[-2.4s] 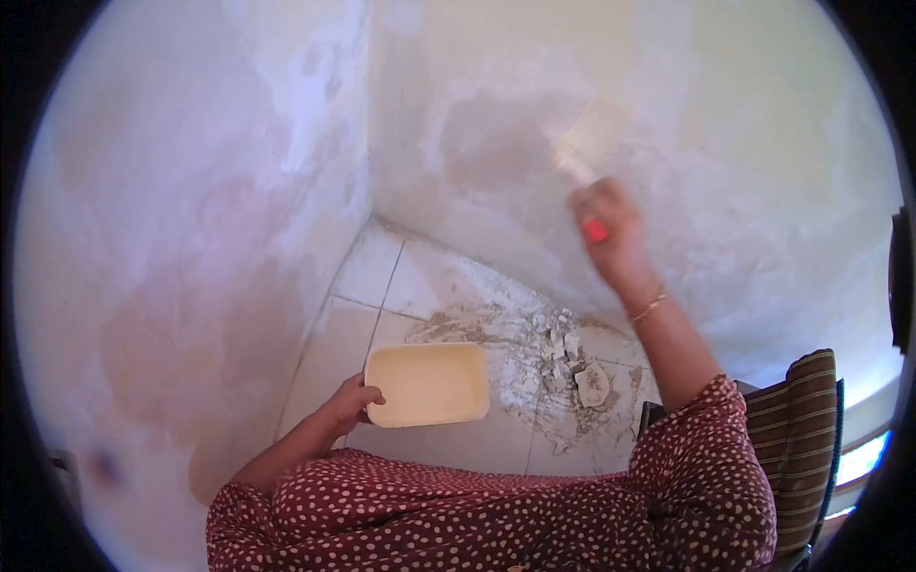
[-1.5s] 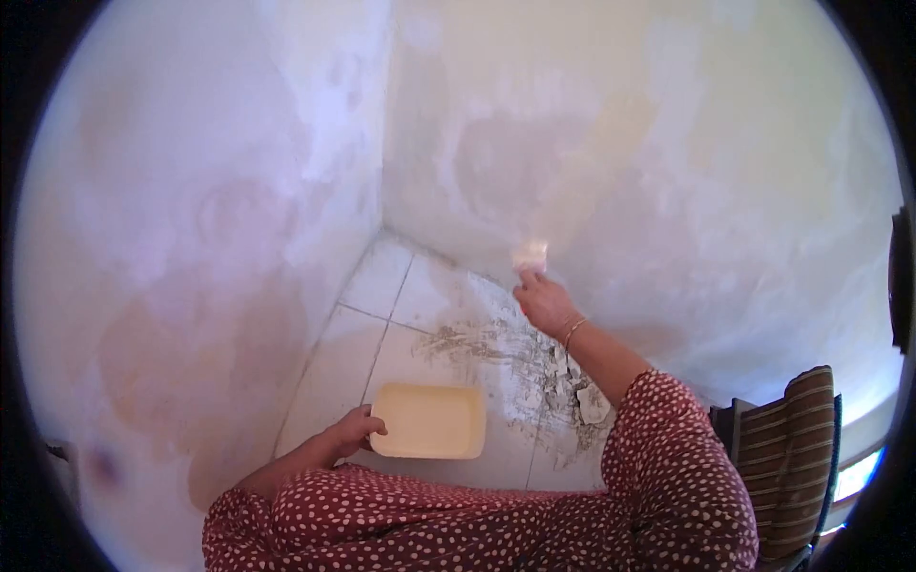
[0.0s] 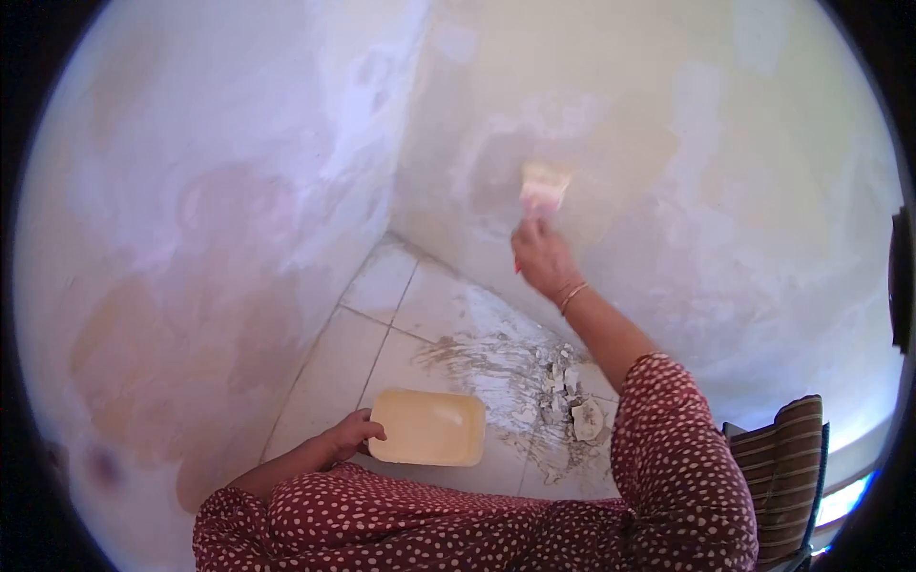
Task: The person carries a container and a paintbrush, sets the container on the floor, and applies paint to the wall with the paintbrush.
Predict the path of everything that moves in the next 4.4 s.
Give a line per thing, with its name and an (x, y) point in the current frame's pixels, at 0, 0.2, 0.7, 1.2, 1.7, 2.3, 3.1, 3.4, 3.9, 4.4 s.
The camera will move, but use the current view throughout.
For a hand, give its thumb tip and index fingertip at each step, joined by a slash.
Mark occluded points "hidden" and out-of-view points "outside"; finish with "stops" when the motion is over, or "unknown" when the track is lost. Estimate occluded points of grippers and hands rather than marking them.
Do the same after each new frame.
cream plastic paint container: (426, 428) (424, 433) (426, 429) (427, 432) (427, 432) (426, 436) (427, 435) (426, 434) (437, 432) (456, 400)
paintbrush with red-tipped handle: (540, 204) (489, 272) (568, 110) (502, 202) (485, 199) (532, 56) (509, 29) (460, 177) (525, 303) (466, 403)
left hand: (384, 434)/(389, 422) (382, 438)/(388, 426) (383, 435)/(392, 422) (385, 438)/(391, 426) (385, 437)/(393, 427) (385, 441)/(391, 429) (385, 440)/(389, 430) (385, 438)/(390, 426) (395, 435)/(404, 422) (415, 408)/(430, 391)
right hand: (524, 247)/(520, 237) (488, 285)/(489, 283) (550, 155)/(545, 143) (504, 207)/(504, 208) (471, 241)/(472, 237) (519, 100)/(509, 90) (508, 60)/(501, 55) (454, 227)/(458, 219) (537, 307)/(537, 301) (472, 414)/(476, 405)

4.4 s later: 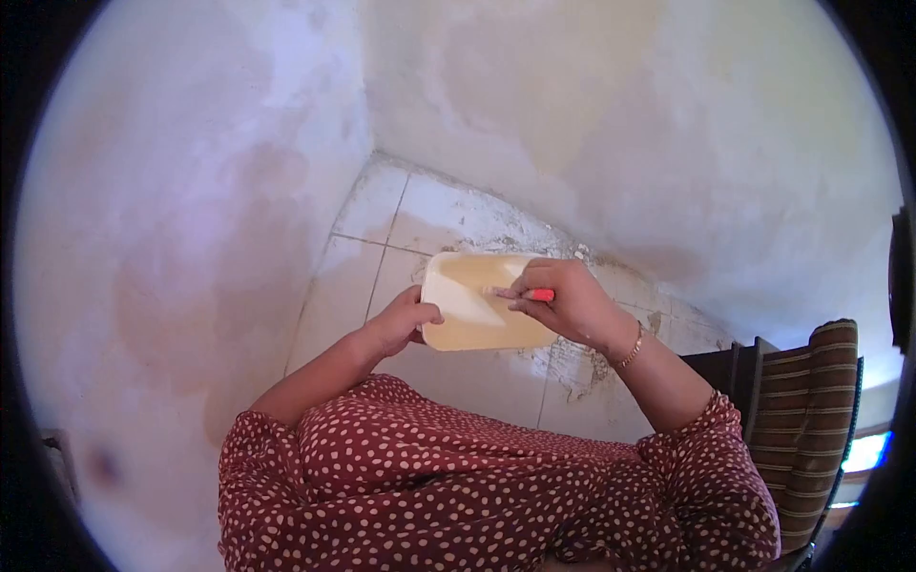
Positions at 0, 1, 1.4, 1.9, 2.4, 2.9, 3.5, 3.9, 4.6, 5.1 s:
cream plastic paint container: (484, 303) (505, 263) (509, 273) (512, 263) (496, 263) (464, 319) (455, 342) (449, 338) stops
paintbrush with red-tipped handle: (510, 295) (588, 249) (667, 183) (711, 175) (665, 183) (635, 190) (671, 153) (603, 213) (656, 187) (652, 199)
left hand: (440, 315)/(451, 296) (452, 286)/(469, 268) (449, 294)/(464, 273) (441, 283)/(448, 269) (426, 290)/(433, 278) (402, 339)/(405, 317) (397, 354)/(399, 337) (389, 344)/(389, 340) (385, 335)/(375, 328) (393, 192)/(409, 170)
right hand: (518, 308)/(520, 297) (632, 241)/(620, 245) (687, 192)/(683, 190) (716, 197)/(717, 188) (666, 204)/(669, 193) (640, 210)/(634, 195) (670, 181)/(664, 168) (605, 224)/(599, 218) (664, 200)/(656, 193) (638, 237)/(636, 233)

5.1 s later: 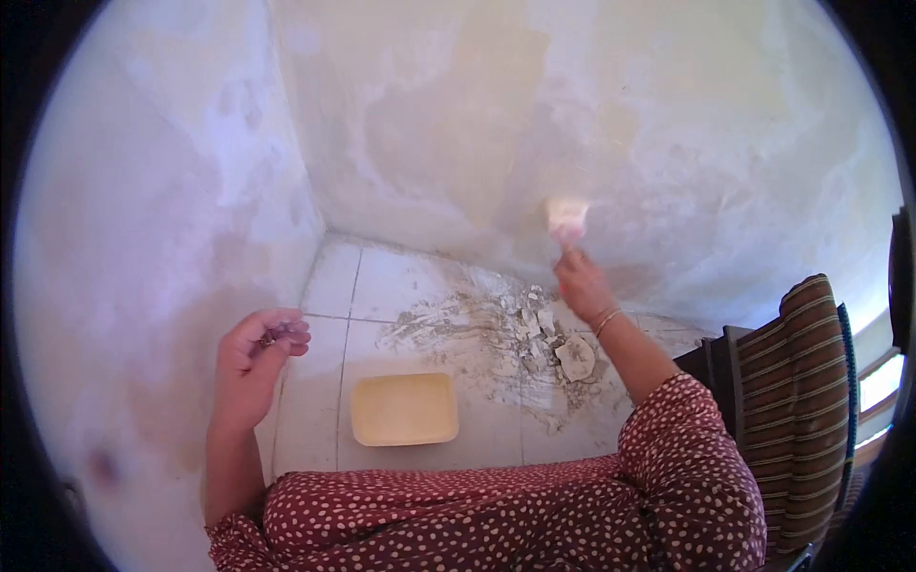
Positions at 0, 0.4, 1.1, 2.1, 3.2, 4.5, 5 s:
paintbrush with red-tipped handle: (568, 232) (601, 132) (527, 157) outside (463, 109) (381, 167) (372, 165)
left hand: (285, 345)/(294, 324) (77, 441)/(241, 522) unknown
right hand: (562, 275)/(559, 271) (605, 169)/(595, 156) (551, 186)/(534, 178) outside (459, 164)/(456, 151) (382, 168)/(376, 165) (373, 216)/(367, 208)

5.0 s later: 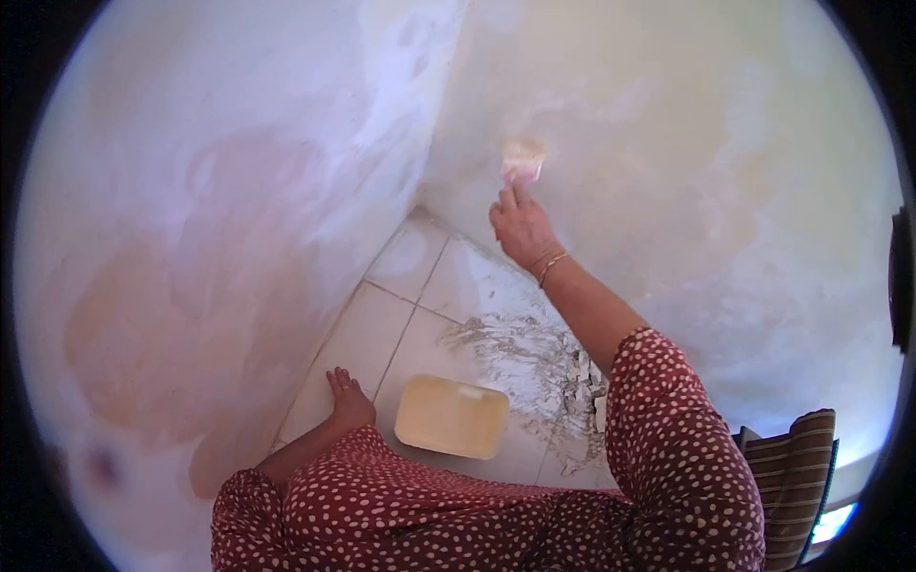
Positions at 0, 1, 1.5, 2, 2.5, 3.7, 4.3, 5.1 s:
paintbrush with red-tipped handle: (520, 172) (469, 196) (502, 21) (425, 197) (488, 2) outside outside (428, 204)
right hand: (502, 221)/(499, 211) (455, 227)/(457, 224) (510, 18)/(497, 7) (429, 205)/(428, 204) outside outside outside (439, 212)/(436, 211)

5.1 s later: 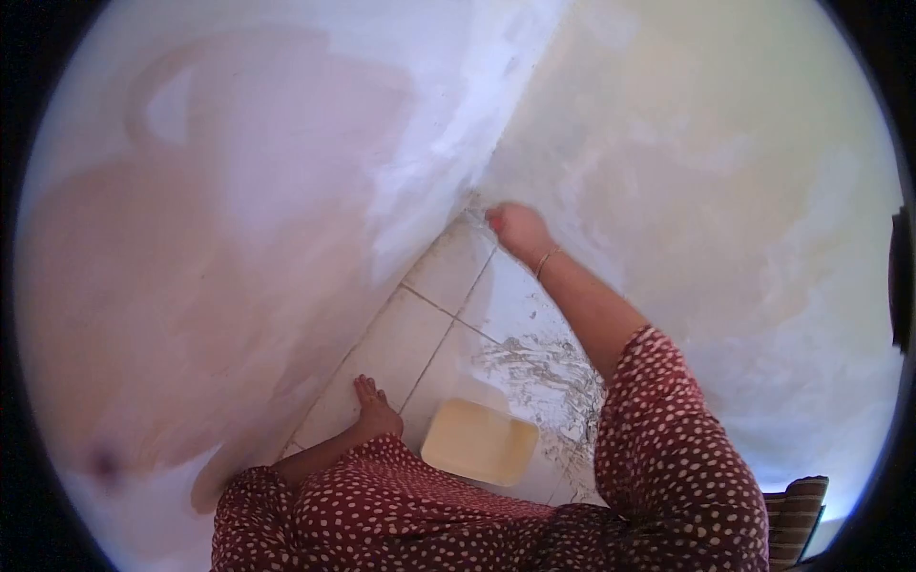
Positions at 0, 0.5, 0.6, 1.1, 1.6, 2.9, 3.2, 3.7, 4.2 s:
cream plastic paint container: (479, 443) (479, 443) (479, 443) (479, 443) (479, 443) (489, 320) stops
paintbrush with red-tipped handle: (485, 214) (577, 92) (604, 58) (568, 287) (505, 414) (545, 309) (595, 250) (635, 187) (581, 218)
left hand: (387, 414)/(376, 389) (386, 414)/(377, 387) (387, 414)/(379, 387) (384, 408)/(376, 398) (403, 415)/(400, 422) (440, 338)/(430, 326) (422, 430)/(421, 384) (417, 424)/(421, 387) (418, 421)/(421, 387)
right hand: (496, 226)/(493, 223) outside (602, 59)/(603, 57) (568, 286)/(566, 283) (513, 424)/(511, 417) (583, 324)/(574, 319) (634, 278)/(626, 266) (641, 204)/(639, 191) (588, 235)/(582, 223)

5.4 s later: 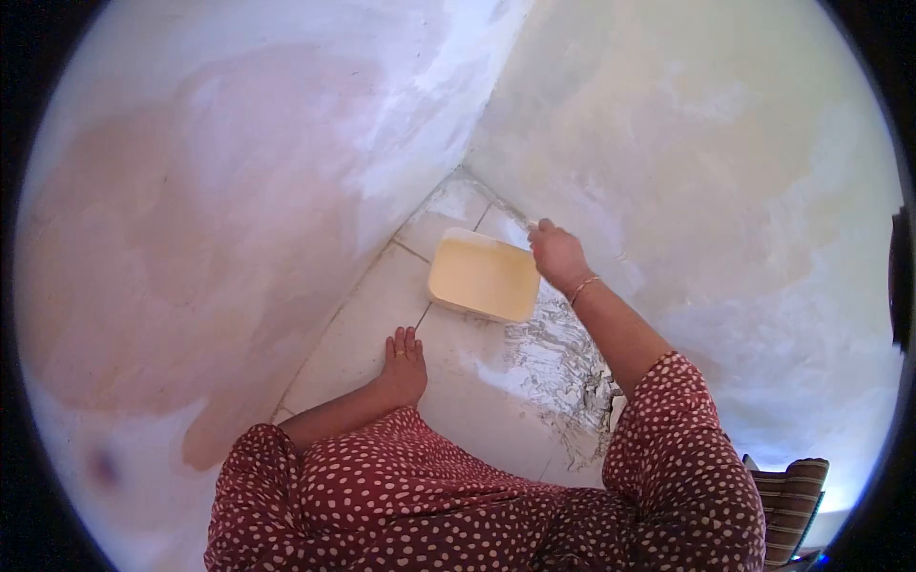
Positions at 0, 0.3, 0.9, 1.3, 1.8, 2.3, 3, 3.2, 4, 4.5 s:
paintbrush with red-tipped handle: (534, 229) (642, 98) (512, 167) outside (484, 134) (512, 91) (565, 13) (597, 1) outside (568, 198)
right hand: (539, 245)/(538, 242) (647, 111)/(641, 103) (519, 183)/(516, 180) (573, 18)/(572, 15) (494, 137)/(493, 139) outside (573, 12)/(569, 11) unknown

